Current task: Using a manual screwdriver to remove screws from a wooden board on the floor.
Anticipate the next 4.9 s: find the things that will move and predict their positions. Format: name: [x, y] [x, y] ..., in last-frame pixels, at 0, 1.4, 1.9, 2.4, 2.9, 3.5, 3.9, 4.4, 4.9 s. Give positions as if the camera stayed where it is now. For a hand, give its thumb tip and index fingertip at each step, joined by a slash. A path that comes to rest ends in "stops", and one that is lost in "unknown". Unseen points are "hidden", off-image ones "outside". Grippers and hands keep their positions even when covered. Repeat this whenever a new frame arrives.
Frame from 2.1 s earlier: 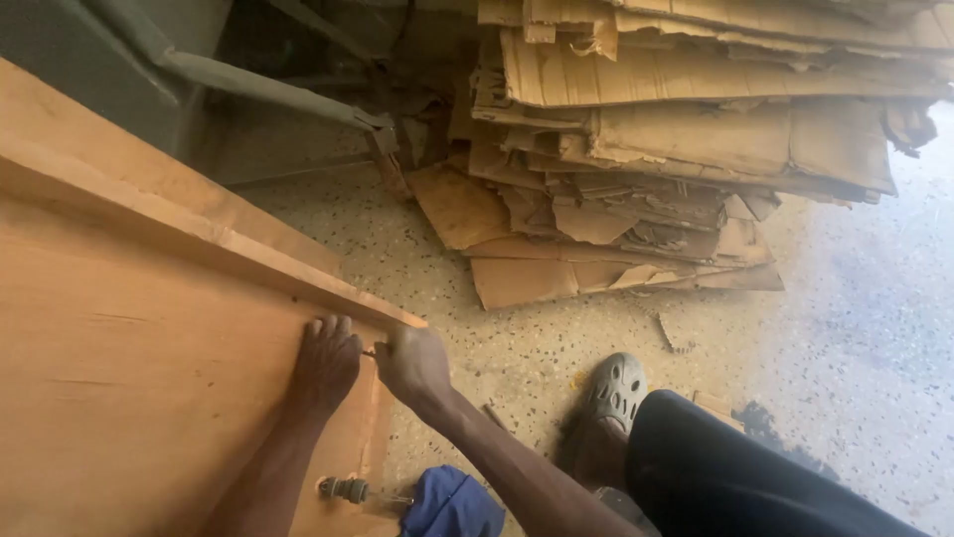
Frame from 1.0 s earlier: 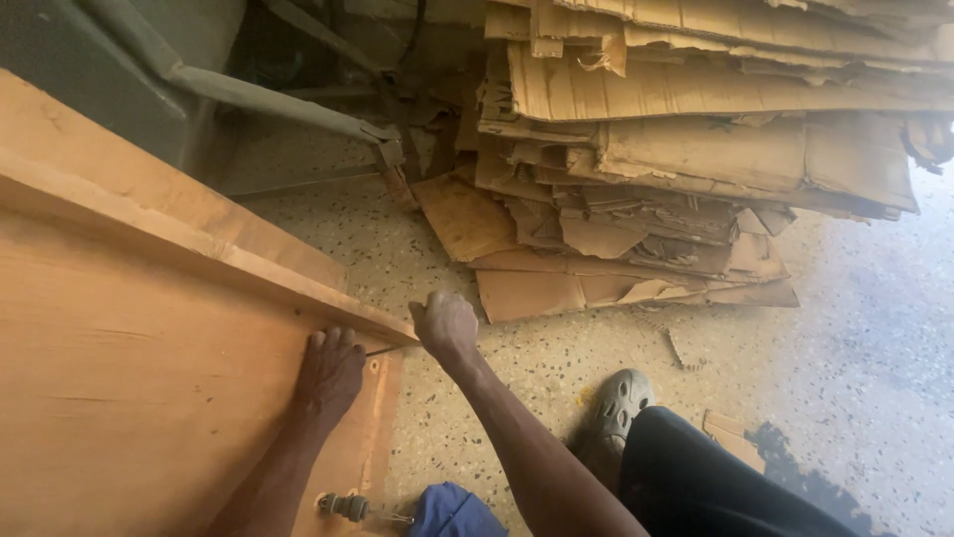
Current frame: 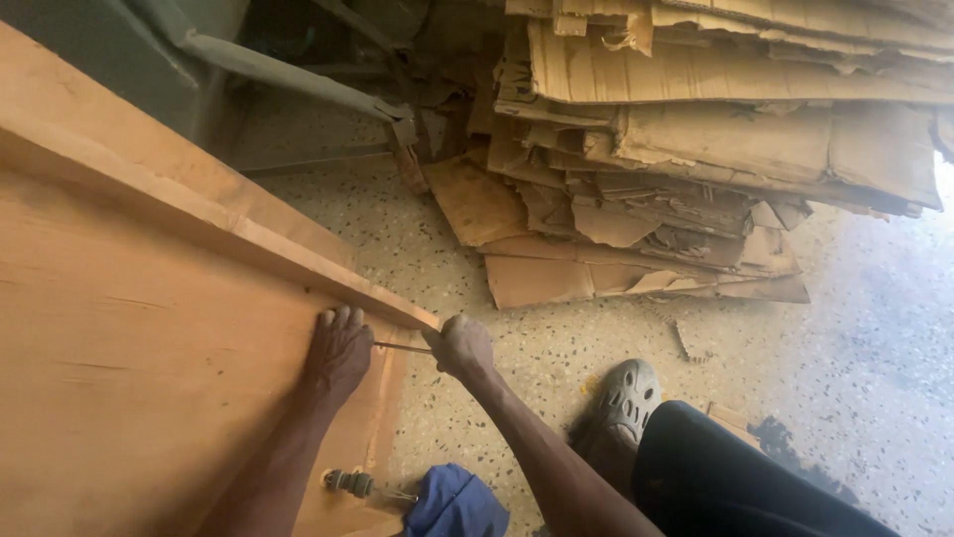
metal-shafted screwdriver: [416, 349] [412, 338] [419, 335] [411, 325] [398, 320] [395, 325] [418, 335] [397, 320] [398, 328]
left hand: [368, 339]/[361, 348] [367, 342]/[363, 346] [367, 340]/[363, 343] [365, 343]/[363, 337] [364, 344]/[360, 343] [362, 348]/[359, 345] [360, 350]/[359, 345] [362, 367]/[354, 356] [358, 393]/[375, 361]
right hand: [425, 333]/[435, 357] [418, 315]/[430, 329] [432, 313]/[441, 329] [418, 291]/[429, 303] [388, 278]/[403, 292] [387, 285]/[397, 303] [425, 310]/[439, 331] [391, 285]/[407, 293] [399, 293]/[409, 316]

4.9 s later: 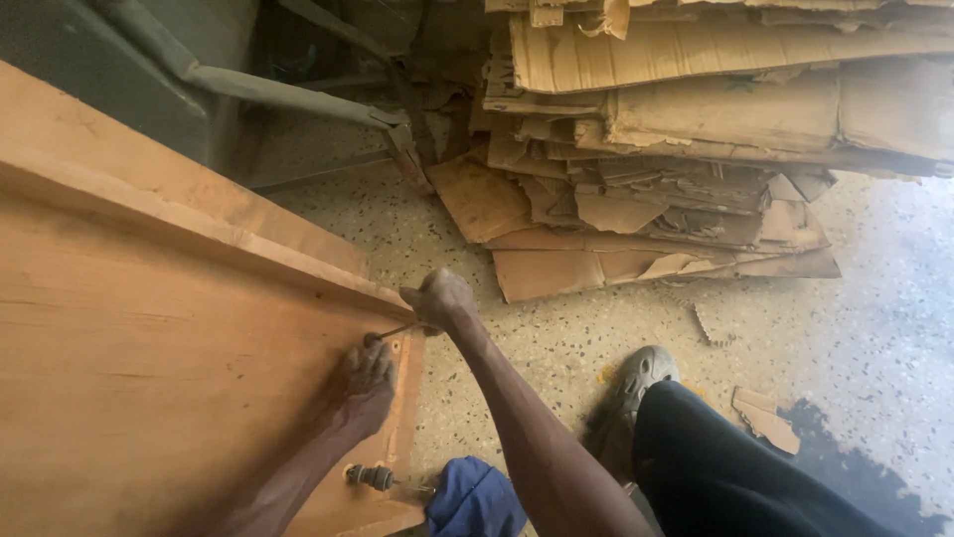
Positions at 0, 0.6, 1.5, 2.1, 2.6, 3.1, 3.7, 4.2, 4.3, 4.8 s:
left hand: [378, 390]/[393, 359] [367, 393]/[378, 364] [368, 397]/[372, 364] [364, 397]/[375, 365] [365, 398]/[374, 364] [368, 397]/[374, 365] [362, 387]/[375, 366] [364, 369]/[370, 357] [363, 368]/[371, 352] [370, 340]/[374, 332]
right hand: [406, 293]/[416, 315] [436, 324]/[444, 338] [390, 290]/[405, 294] [425, 313]/[437, 328] [445, 316]/[453, 327] [407, 274]/[419, 285] [402, 283]/[415, 297] [420, 303]/[430, 317] [408, 296]/[420, 312] [416, 289]/[427, 306]

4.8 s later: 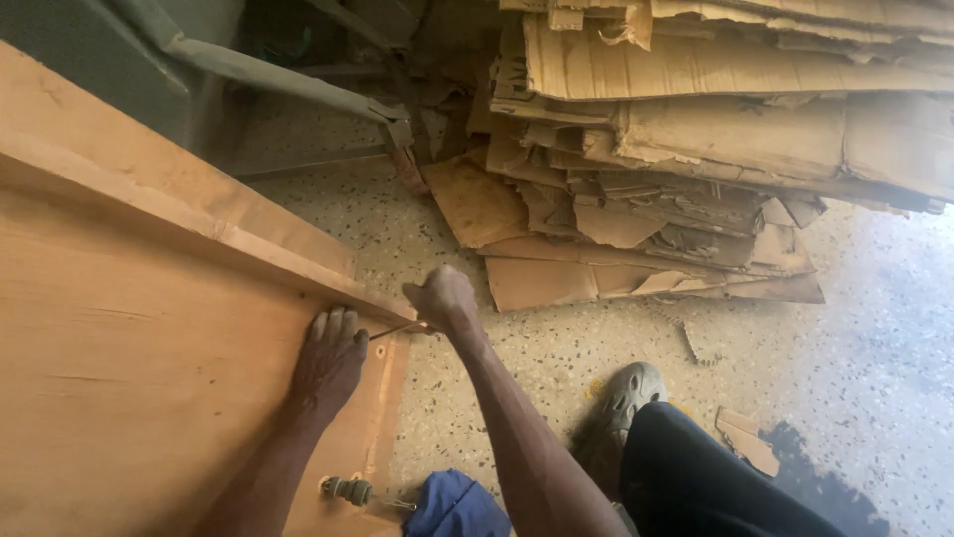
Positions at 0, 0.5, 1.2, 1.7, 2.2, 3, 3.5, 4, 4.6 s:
metal-shafted screwdriver: [402, 327] [400, 334] [394, 339] [406, 335] [477, 298] [432, 343] [426, 351] stops
left hand: [356, 344]/[360, 336] [358, 351]/[358, 347] [360, 353]/[359, 346] [360, 352]/[356, 346] [362, 347]/[357, 345] [382, 358]/[375, 351] [385, 364]/[377, 353] [387, 362]/[380, 356] [383, 356]/[377, 354]
right hand: [407, 293]/[418, 312] [410, 321]/[413, 322] [402, 326]/[417, 326] [432, 281]/[436, 300] [474, 316]/[469, 310] [455, 338]/[457, 340] [444, 347]/[445, 351] [453, 353]/[460, 362] [441, 355]/[453, 362]

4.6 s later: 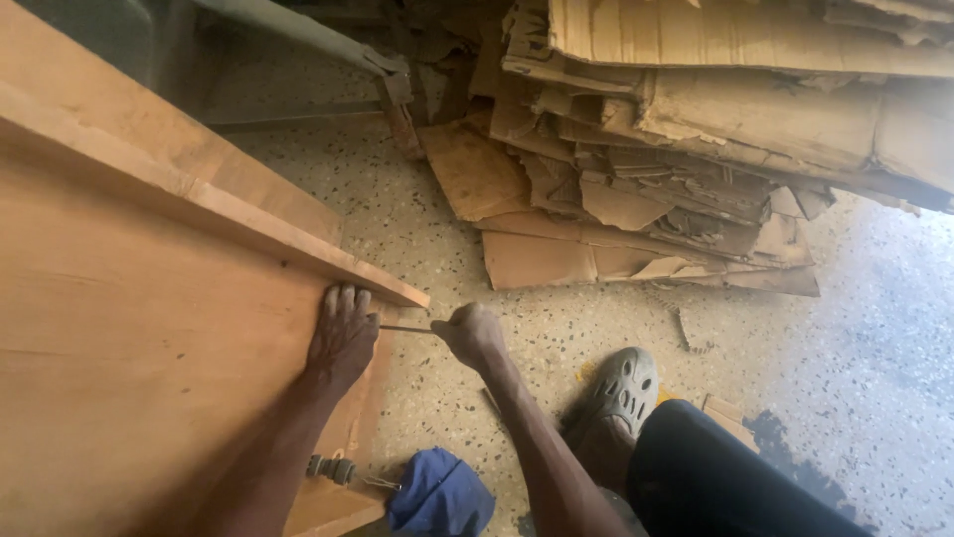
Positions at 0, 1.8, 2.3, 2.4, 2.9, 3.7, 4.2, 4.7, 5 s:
metal-shafted screwdriver: [420, 331] [422, 301] [413, 316] [407, 313] [429, 321] [434, 332] [427, 310] [415, 309] [416, 302]
right hand: [436, 332]/[448, 340] [425, 285]/[450, 280] [418, 315]/[441, 321] [411, 299]/[425, 303] [448, 309]/[461, 327] [458, 323]/[458, 347] [443, 297]/[458, 308] [413, 307]/[427, 307] [420, 297]/[432, 296]

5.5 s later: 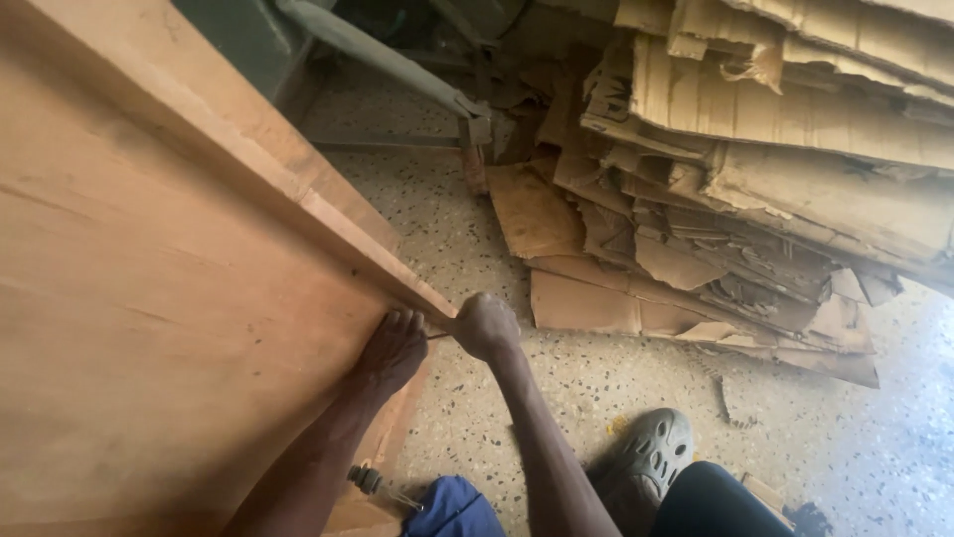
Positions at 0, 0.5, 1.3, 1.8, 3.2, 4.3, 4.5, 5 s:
metal-shafted screwdriver: [446, 334] [471, 369] [464, 352] [465, 352] [461, 357] [458, 334] [471, 353] [465, 340]
right hand: [435, 323]/[452, 330] [487, 362]/[488, 386] [474, 346]/[486, 363] [475, 349]/[485, 364] [475, 352]/[482, 367] [467, 324]/[478, 328] [487, 347]/[490, 363] [477, 330]/[481, 343]

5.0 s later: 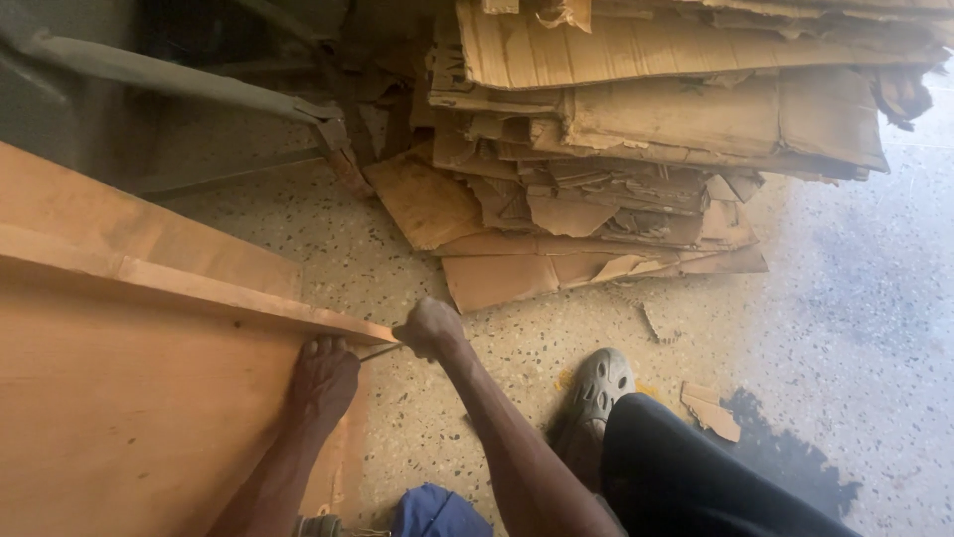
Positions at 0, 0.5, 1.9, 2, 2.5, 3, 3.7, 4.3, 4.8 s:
metal-shafted screwdriver: [392, 348] [375, 354] [373, 358] [369, 353] [387, 360] [406, 364] [379, 378] [387, 361] [393, 360]
left hand: [349, 365]/[343, 372] [356, 367]/[345, 370] [352, 368]/[344, 373] [351, 366]/[345, 372] [350, 364]/[344, 373] [354, 364]/[346, 371] [358, 367]/[369, 366] [340, 369]/[344, 375] [346, 365]/[348, 371]
right hand: [402, 334]/[410, 345] [380, 338]/[394, 345] [381, 348]/[391, 355] [382, 340]/[392, 337] [398, 352]/[407, 359] [427, 354]/[428, 369] [381, 374]/[403, 382] [393, 359]/[405, 351] [397, 353]/[423, 372]

